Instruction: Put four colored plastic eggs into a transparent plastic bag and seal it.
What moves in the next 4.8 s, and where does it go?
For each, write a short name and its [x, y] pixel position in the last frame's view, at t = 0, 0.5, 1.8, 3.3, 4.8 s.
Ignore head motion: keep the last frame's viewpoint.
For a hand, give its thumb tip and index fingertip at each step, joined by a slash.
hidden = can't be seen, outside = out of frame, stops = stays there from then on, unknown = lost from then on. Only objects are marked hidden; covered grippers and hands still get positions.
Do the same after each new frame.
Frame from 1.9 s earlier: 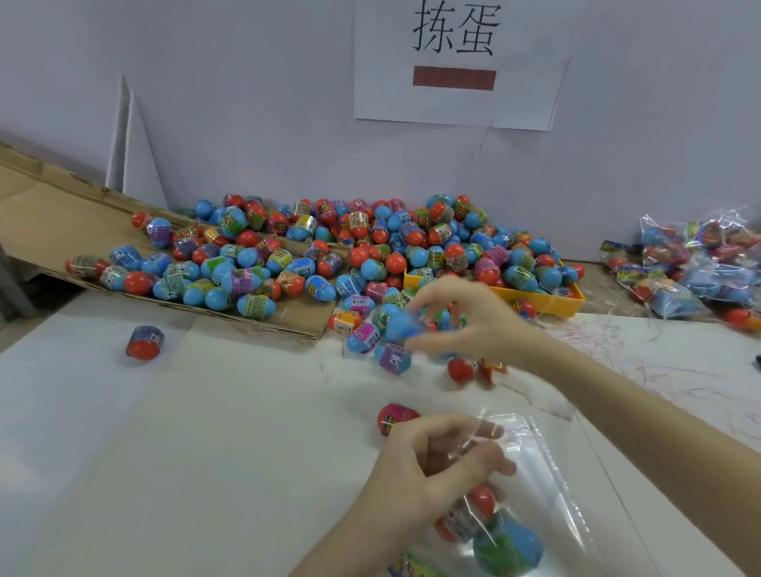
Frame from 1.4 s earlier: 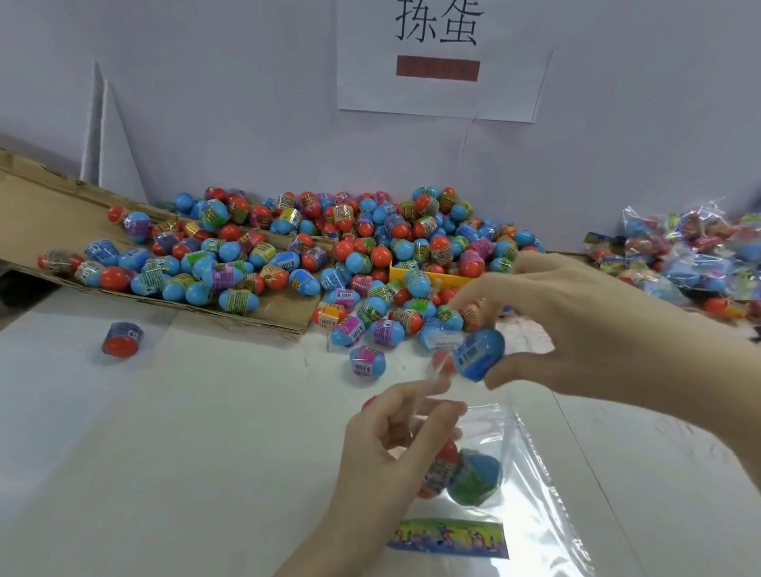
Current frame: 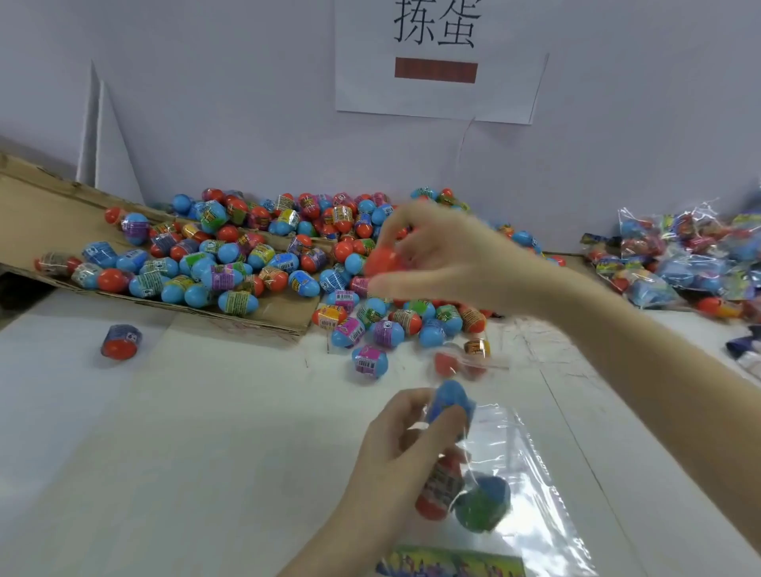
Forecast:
clear plastic bag with colorful header: [461, 476] [450, 458] [445, 464] [451, 479] [441, 477]
red egg with barcode wrapper: [439, 485] [425, 477] [421, 487] [425, 512] [411, 500]
blue egg with green wrapper: [482, 502] [466, 481] [464, 493] [468, 507] [456, 504]
blue egg with blue wrapper: [451, 408] [436, 417] [434, 436] [435, 454] [422, 449]
red egg with pink wrapper: [385, 264] [460, 352] [482, 436] [475, 444] [472, 444]
left hand: [480, 415]/[462, 404] [433, 400]/[438, 386] [409, 370]/[437, 379] [420, 382]/[443, 386] [383, 377]/[416, 370]
right hand: [357, 309]/[357, 272] [457, 372]/[402, 338] [449, 372]/[446, 333] [442, 337]/[451, 351] [570, 241]/[547, 223]

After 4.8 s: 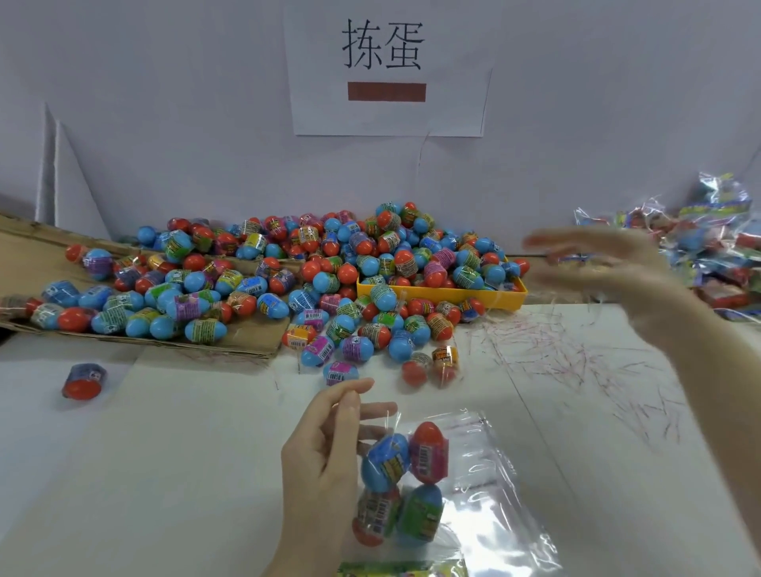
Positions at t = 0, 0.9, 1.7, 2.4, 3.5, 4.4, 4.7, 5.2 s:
clear plastic bag with colorful header: [404, 488] [400, 494] [405, 488] [409, 482] [408, 496] [410, 511] [413, 516] [406, 509]
red egg with barcode wrapper: [376, 514] [375, 514] [384, 510] [387, 488] [385, 501] [386, 516] [389, 526] [384, 515]
blue egg with green wrapper: [420, 513] [419, 520] [425, 503] [424, 499] [425, 510] [431, 521] [434, 528] [427, 521]
blue egg with blue wrapper: [385, 462] [383, 463] [385, 446] [393, 439] [388, 450] [386, 462] [387, 468] [385, 461]
red egg with pink wrapper: [428, 452] [428, 456] [432, 440] [435, 437] [431, 447] [430, 456] [432, 461] [427, 456]
left hand: [345, 394]/[376, 384] [341, 389]/[375, 384] [436, 461]/[419, 442] [367, 395]/[393, 401] [366, 433]/[371, 414] [346, 451]/[362, 449] [346, 459]/[364, 457] [376, 481]/[363, 438]
right hand: [515, 248]/[494, 232] [486, 329]/[463, 325] [437, 405]/[415, 402] [454, 423]/[429, 406] [466, 437]/[443, 415] [462, 437]/[466, 453] [465, 441]/[465, 457] [465, 439]/[453, 451]

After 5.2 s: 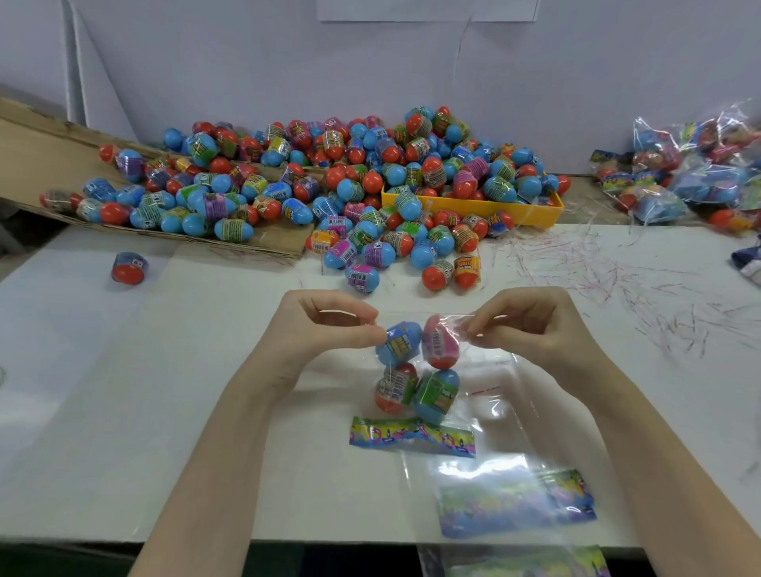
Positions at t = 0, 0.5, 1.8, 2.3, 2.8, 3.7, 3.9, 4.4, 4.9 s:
clear plastic bag with colorful header: [416, 384] [420, 378] [436, 380] hidden hidden hidden hidden hidden hidden
red egg with barcode wrapper: [396, 388] [401, 383] [414, 379] hidden hidden hidden hidden hidden hidden
blue egg with green wrapper: [435, 395] [439, 391] [458, 390] hidden hidden hidden hidden hidden hidden
blue egg with blue wrapper: [400, 344] [404, 339] [421, 333] hidden hidden hidden hidden hidden hidden
red egg with pink wrapper: [440, 341] [445, 341] [465, 332] hidden hidden hidden hidden hidden hidden
stack of clear plastic bags: [493, 446] [493, 446] [493, 446] [493, 446] [481, 403] [475, 399] [476, 400] [481, 409] [495, 439]
left hand: [390, 356]/[380, 322] [388, 339]/[386, 315] [419, 308]/[433, 354] [404, 314]/[411, 320] [419, 342]/[420, 338] [414, 328]/[421, 329] [415, 330]/[420, 330] [465, 397]/[465, 368] [459, 384]/[467, 345]
right hand: [479, 335]/[465, 337] [426, 332]/[422, 300] [447, 339]/[436, 322] [631, 124]/[615, 144] [464, 351]/[469, 280] [433, 487]/[415, 491] [433, 483]/[412, 474] [442, 512]/[435, 499] [499, 426]/[467, 382]

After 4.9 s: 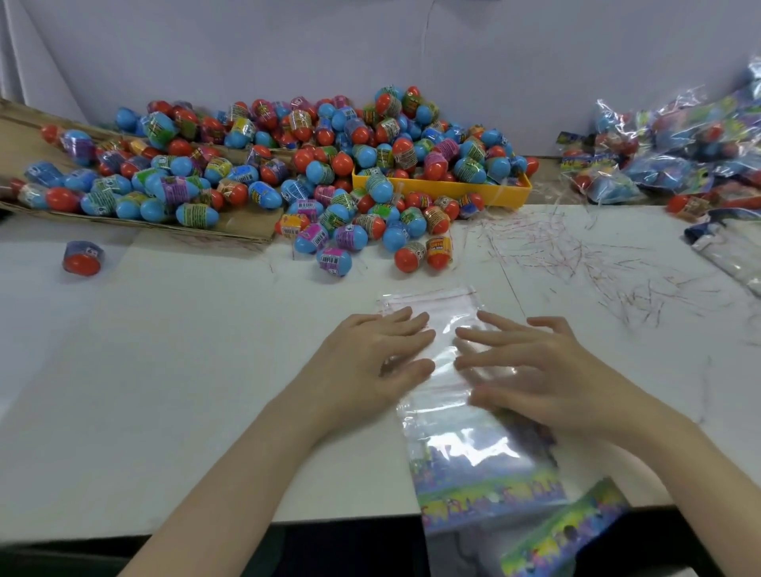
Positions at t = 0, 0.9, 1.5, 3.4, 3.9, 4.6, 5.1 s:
clear plastic bag with colorful header: hidden hidden [532, 304] [425, 264] [363, 263] [376, 252] [412, 238]
red egg with orange wrapper: [439, 251] [439, 251] [439, 251] [439, 251] [440, 249] [491, 61] [447, 146]
stack of clear plastic bags: [464, 410] [461, 390] [451, 312] stops
left hand: [432, 362]/[440, 324] [426, 426]/[368, 423] [353, 346]/[354, 321] [413, 250]/[435, 241] [364, 232]/[353, 224] [393, 230]/[374, 222] [446, 261]/[425, 191]
right hand: [470, 400]/[440, 360] [483, 351]/[477, 337] [545, 283]/[558, 247] [488, 274]/[491, 169] [414, 241]/[431, 230] [472, 117]/[480, 39] [438, 210]/[412, 178]

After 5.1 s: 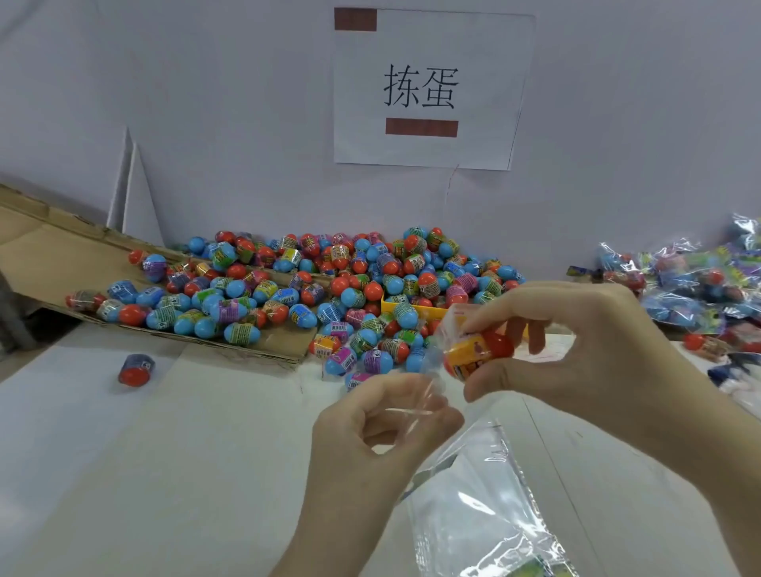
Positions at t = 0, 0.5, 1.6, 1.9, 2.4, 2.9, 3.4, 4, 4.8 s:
clear plastic bag with colorful header: [446, 410] [452, 440] [408, 461] [414, 462] [431, 455] [441, 465] [423, 472] [411, 453] [431, 460]
red egg with orange wrapper: [478, 352] [444, 404] [362, 455] [364, 456] [401, 461] [399, 458] [394, 496] [383, 491] [407, 481]
red egg with dark wrapper: hidden hidden [436, 370] [456, 345] [444, 349] [445, 416] [443, 486] [425, 466] [448, 476]
blue egg with green wrapper: hidden hidden hidden hidden hidden hidden hidden [434, 354] [468, 345]
left hand: [475, 430]/[456, 365] [493, 436]/[464, 381] [372, 400]/[390, 408] [364, 394]/[395, 409] [467, 460]/[425, 401] [470, 478]/[441, 390] [458, 480]/[423, 410] [406, 450]/[404, 407] [477, 474]/[431, 401]
right hand: [472, 405]/[446, 353] [454, 469]/[430, 394] [408, 383]/[409, 350] [423, 356]/[439, 332] [434, 396]/[402, 345] [460, 461]/[400, 420] [412, 485]/[409, 466] [413, 355]/[420, 329] [475, 391]/[452, 332]

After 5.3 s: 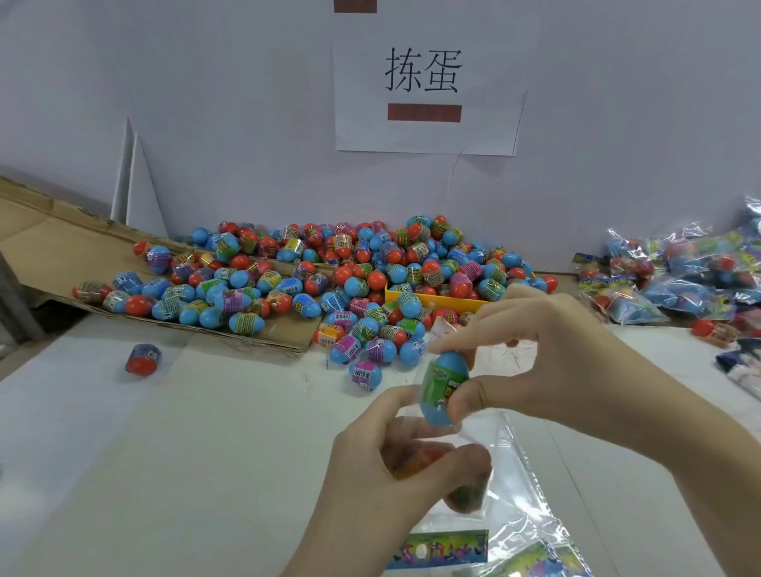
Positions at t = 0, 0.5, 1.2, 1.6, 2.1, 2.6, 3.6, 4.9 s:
clear plastic bag with colorful header: [442, 452] [430, 463] [384, 462] [408, 464] [421, 465] [426, 454] [448, 485] [451, 475]
red egg with orange wrapper: [419, 463] [406, 507] [364, 499] [389, 506] [397, 514] [402, 495] [432, 520] [428, 495]
red egg with dark wrapper: [467, 482] [449, 492] [408, 484] [428, 488] [442, 503] [452, 490] [472, 509] [470, 492]
blue egg with green wrapper: [444, 388] [409, 436] [356, 435] [390, 437] [401, 442] [399, 423] [427, 469] [435, 459]
blue egg with blue wrapper: [411, 352] [411, 352] [431, 355] [463, 336] [445, 413] [448, 423] [459, 453] [472, 439]
left hand: [504, 469]/[456, 399] [460, 462]/[438, 414] [402, 461]/[399, 419] [456, 452]/[426, 406] [454, 471]/[451, 415] [467, 451]/[448, 397] [404, 394]/[435, 395] [407, 378]/[436, 380]
right hand: [464, 424]/[409, 353] [434, 361]/[401, 365] [415, 364]/[423, 329] [461, 388]/[433, 311] [460, 417]/[417, 402] [451, 359]/[461, 288] [414, 385]/[415, 369] [486, 301]/[484, 303]

